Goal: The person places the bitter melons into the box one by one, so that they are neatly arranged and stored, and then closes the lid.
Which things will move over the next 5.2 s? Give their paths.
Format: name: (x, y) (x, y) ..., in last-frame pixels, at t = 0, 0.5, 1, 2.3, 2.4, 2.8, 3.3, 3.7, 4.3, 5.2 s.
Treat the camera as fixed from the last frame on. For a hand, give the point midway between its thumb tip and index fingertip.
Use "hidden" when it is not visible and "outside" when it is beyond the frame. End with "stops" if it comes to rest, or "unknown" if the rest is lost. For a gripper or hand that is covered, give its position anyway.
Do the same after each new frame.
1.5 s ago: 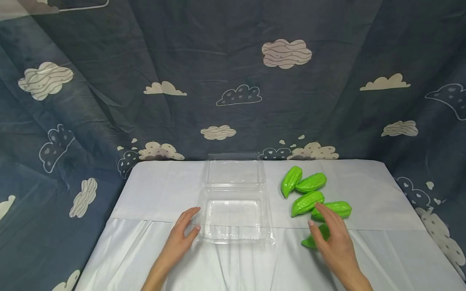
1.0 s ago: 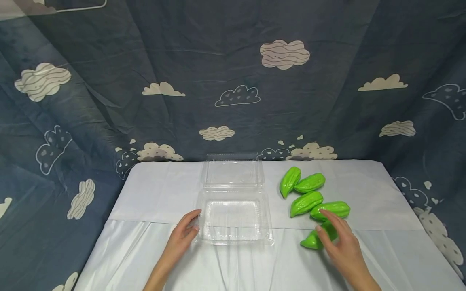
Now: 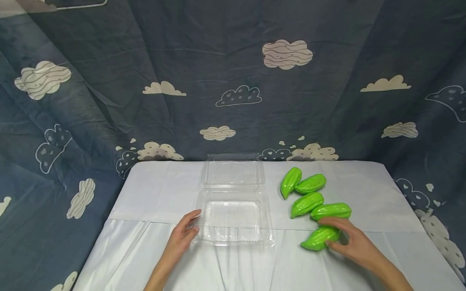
green bitter melon: (320, 238) (320, 238) (320, 238) (323, 236) (323, 234) (321, 229) (315, 224) (307, 219) (295, 214) (277, 211)
right hand: (325, 230) (324, 235) (323, 234) (326, 232) (326, 231) (324, 226) (319, 219) (313, 214) (301, 209) (284, 207)

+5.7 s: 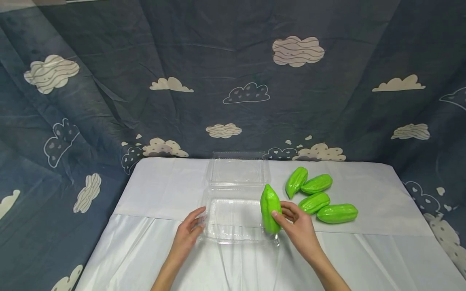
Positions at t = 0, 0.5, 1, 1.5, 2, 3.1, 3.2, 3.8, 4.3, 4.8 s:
green bitter melon: (271, 210) (258, 210) (249, 213) (242, 211) (237, 210) (225, 210) (224, 210) (218, 213) (215, 215) (215, 218)
right hand: (279, 206) (268, 206) (259, 208) (252, 205) (246, 203) (234, 205) (234, 204) (228, 205) stops

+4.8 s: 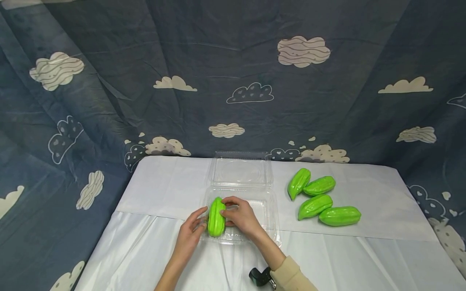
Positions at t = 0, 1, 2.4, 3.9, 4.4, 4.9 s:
right hand: (227, 206) (228, 210) (248, 207) (312, 215) (329, 219) (341, 215)

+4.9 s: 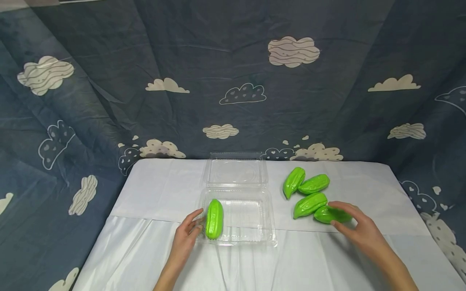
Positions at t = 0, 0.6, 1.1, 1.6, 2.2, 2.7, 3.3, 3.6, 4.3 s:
green bitter melon: (334, 213) (334, 214) (335, 215) (334, 216) (334, 220) (330, 225) (325, 228) (320, 226) (309, 221)
right hand: (335, 212) (338, 207) (337, 209) (336, 213) (337, 217) (335, 221) (328, 223) (325, 221) (315, 217)

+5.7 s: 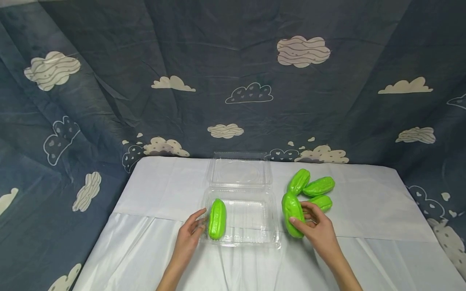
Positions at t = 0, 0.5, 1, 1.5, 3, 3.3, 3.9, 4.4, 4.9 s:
green bitter melon: (293, 215) (283, 211) (267, 210) (256, 209) (238, 213) (237, 214) (235, 217) stops
right hand: (300, 208) (290, 206) (275, 206) (265, 206) (246, 207) (245, 206) (244, 210) stops

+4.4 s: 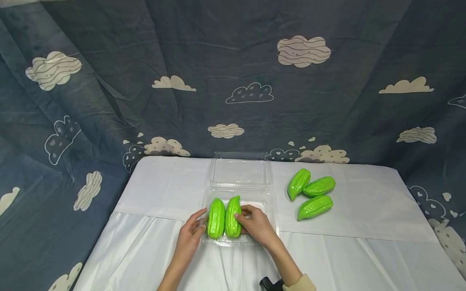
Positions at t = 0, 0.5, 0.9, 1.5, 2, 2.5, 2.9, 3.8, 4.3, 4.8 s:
right hand: (243, 210) (243, 211) (243, 212) (245, 211) (247, 210) (244, 212) (243, 213) (251, 207) (265, 207) (281, 209)

